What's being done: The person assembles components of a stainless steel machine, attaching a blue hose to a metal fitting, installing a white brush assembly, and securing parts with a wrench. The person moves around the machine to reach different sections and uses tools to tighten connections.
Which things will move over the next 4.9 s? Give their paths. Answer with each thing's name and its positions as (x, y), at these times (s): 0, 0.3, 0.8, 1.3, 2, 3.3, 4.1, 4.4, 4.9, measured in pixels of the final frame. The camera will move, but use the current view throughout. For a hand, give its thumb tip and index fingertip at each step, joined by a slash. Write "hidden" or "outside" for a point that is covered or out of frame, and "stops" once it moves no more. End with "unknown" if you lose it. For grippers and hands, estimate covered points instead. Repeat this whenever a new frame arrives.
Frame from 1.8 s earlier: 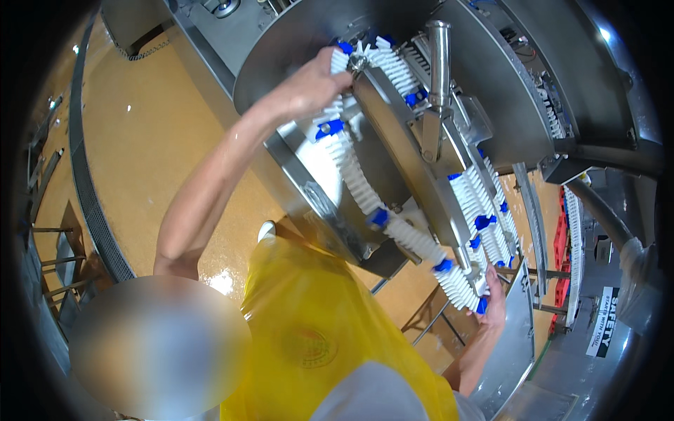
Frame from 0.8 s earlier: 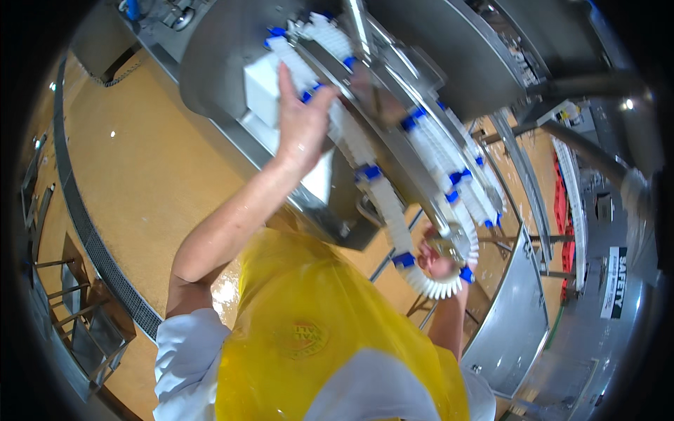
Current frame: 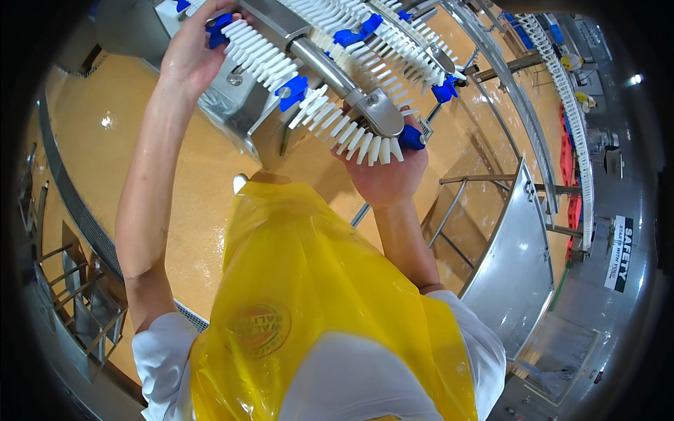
white brush chain with blue clips: (276, 76) (278, 75) (270, 75) (275, 70) (264, 72) (287, 68) (289, 63) (293, 62) (224, 14)
left hand: (219, 1)/(228, 2) (204, 16)/(216, 17) outside outside unknown
right hand: (413, 114)/(375, 92) (424, 117)/(374, 95) (420, 119)/(371, 98) (416, 119)/(374, 96) (415, 126)/(371, 99) (422, 140)/(380, 112) (466, 174)/(442, 144) (443, 167)/(419, 143) unknown

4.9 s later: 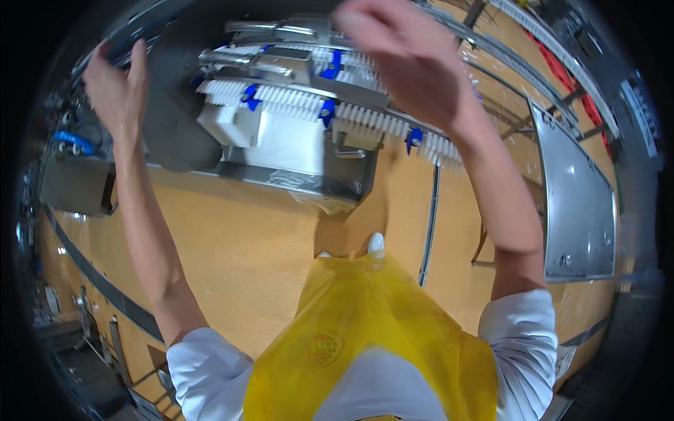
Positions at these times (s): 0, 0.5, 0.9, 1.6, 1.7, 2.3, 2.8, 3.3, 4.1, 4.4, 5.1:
white brush chain with blue clips: (305, 105) (305, 105) (305, 105) (344, 141) (339, 141) (348, 132) (345, 136) (344, 137) (346, 135) (350, 125) (303, 108)
cylindrical steel tensioning handle: (224, 59) (247, 56) (248, 49) (245, 28) (232, 35) (241, 31) (236, 46) (234, 50) (228, 47) (225, 60) (235, 53)
left hand: (145, 42)/(116, 39) (174, 51)/(160, 50) (178, 50)/(162, 49) outside outside (218, 19)/(197, 11) (269, 14)/(230, 27) (264, 14)/(233, 23) outside (252, 13)/(233, 9) (162, 55)/(152, 58)
right hand: (373, 3)/outside (196, 49)/(236, 61) (198, 37)/(230, 47) (483, 137)/(452, 132) (478, 135)/(450, 129) (487, 140)/(457, 131) (489, 142)/(454, 131) (489, 150)/(451, 135) (488, 152)/(459, 142) (515, 167)/(480, 156) (206, 59)/(223, 54)

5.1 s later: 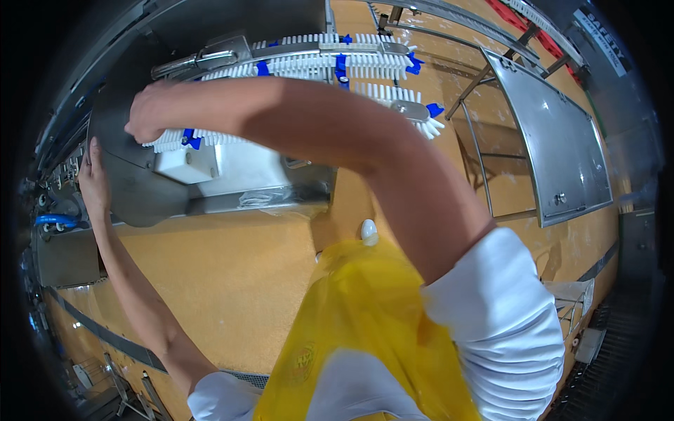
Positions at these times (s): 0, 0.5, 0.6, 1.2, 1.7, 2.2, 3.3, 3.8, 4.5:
white brush chain with blue clips: (237, 137) (237, 137) (237, 137) (237, 137) (297, 131) (292, 92) stops
cylindrical steel tensioning handle: (158, 111) (147, 101) (142, 97) (154, 92) (157, 113) (173, 94) stops
left hand: (96, 140)/(90, 143) (98, 138)/(96, 145) (100, 130)/(99, 138) (157, 44)/(152, 34) (163, 64)/(156, 63) (179, 117)/(152, 99) (131, 194)/(116, 204) (140, 190)/(133, 199) (131, 197)/(120, 203)
right hand: (132, 130)/(147, 117) (124, 118)/(133, 105) (119, 94)/(132, 83) (459, 91)/(436, 102) (437, 105)/(418, 115) (419, 153)/(367, 165) (338, 22)/(355, 29) (284, 32)/(304, 39) outside/(341, 13)

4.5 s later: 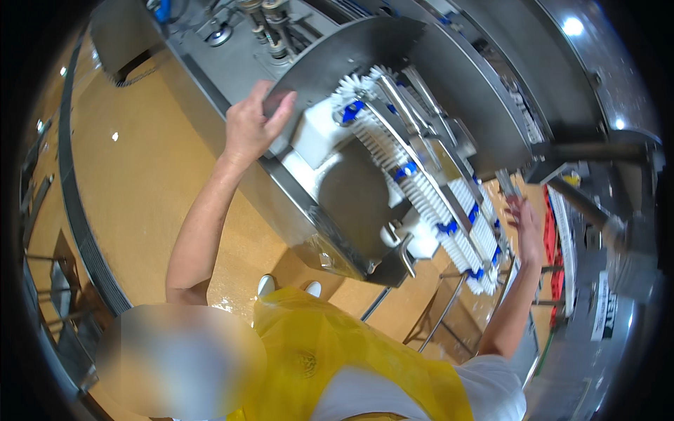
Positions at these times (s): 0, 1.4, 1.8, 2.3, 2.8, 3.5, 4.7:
long thin steel tube: hidden (465, 414) (465, 414) (465, 414) (465, 414) (464, 412) (377, 371)
left hand: (291, 99)/(277, 84) (409, 300)/(408, 291) (306, 331)/(303, 332) (327, 334)/(321, 331) (446, 400)/(453, 395) (465, 397)/(465, 395) outside
right hand: (525, 198)/(508, 199) (295, 405)/(294, 406) outside (401, 405)/(402, 403) (452, 420)/(458, 415) (458, 411)/(456, 409) (388, 391)/(389, 392)

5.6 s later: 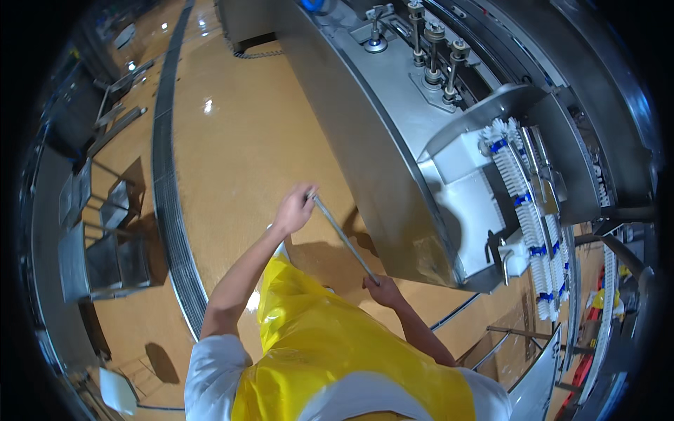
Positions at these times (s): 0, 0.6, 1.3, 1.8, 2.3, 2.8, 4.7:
long thin steel tube: (348, 242) (378, 209) (373, 98) (238, 23) (211, 39) outside outside
small steel fitting: (309, 196) (395, 89) (377, 86) stops
left hand: (316, 197)/(313, 190) (393, 99)/(401, 96) (333, 112)/(341, 99) (234, 59)/(233, 68) (211, 57)/(209, 63) (234, 0)/(232, 5) outside
right hand: (367, 281)/(366, 287) (356, 234)/(346, 251) (342, 120)/(335, 133) (231, 39)/(241, 37) (275, 60)/(284, 62) outside outside

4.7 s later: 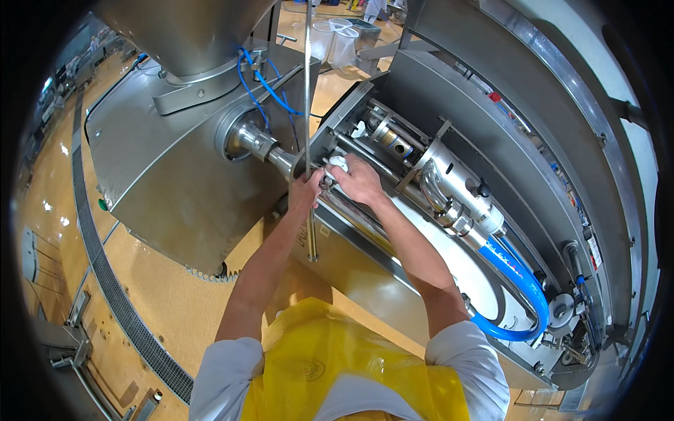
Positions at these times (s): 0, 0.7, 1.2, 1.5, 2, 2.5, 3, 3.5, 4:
long thin steel tube: (307, 116) (307, 127) (300, 125) (284, 117) (294, 140) (311, 114) (324, 114) (313, 109) (322, 112)
white plastic cap: (337, 165) (344, 217) (498, 366) (517, 347) stops
left hand: (320, 170)/(322, 178) (314, 166)/(316, 173) (318, 159)/(320, 162) (296, 157)/(300, 163) (306, 163)/(307, 173) (321, 167)/(324, 172) (330, 173)/(331, 170) stops
right hand: (332, 169)/(344, 166) (332, 233)/(343, 203) (496, 359)/(496, 369) (514, 339)/(513, 346) (519, 344)/(517, 354) (340, 211)/(362, 186) (332, 176)/(352, 175) (356, 154)/(354, 155) (325, 193)/(336, 178)

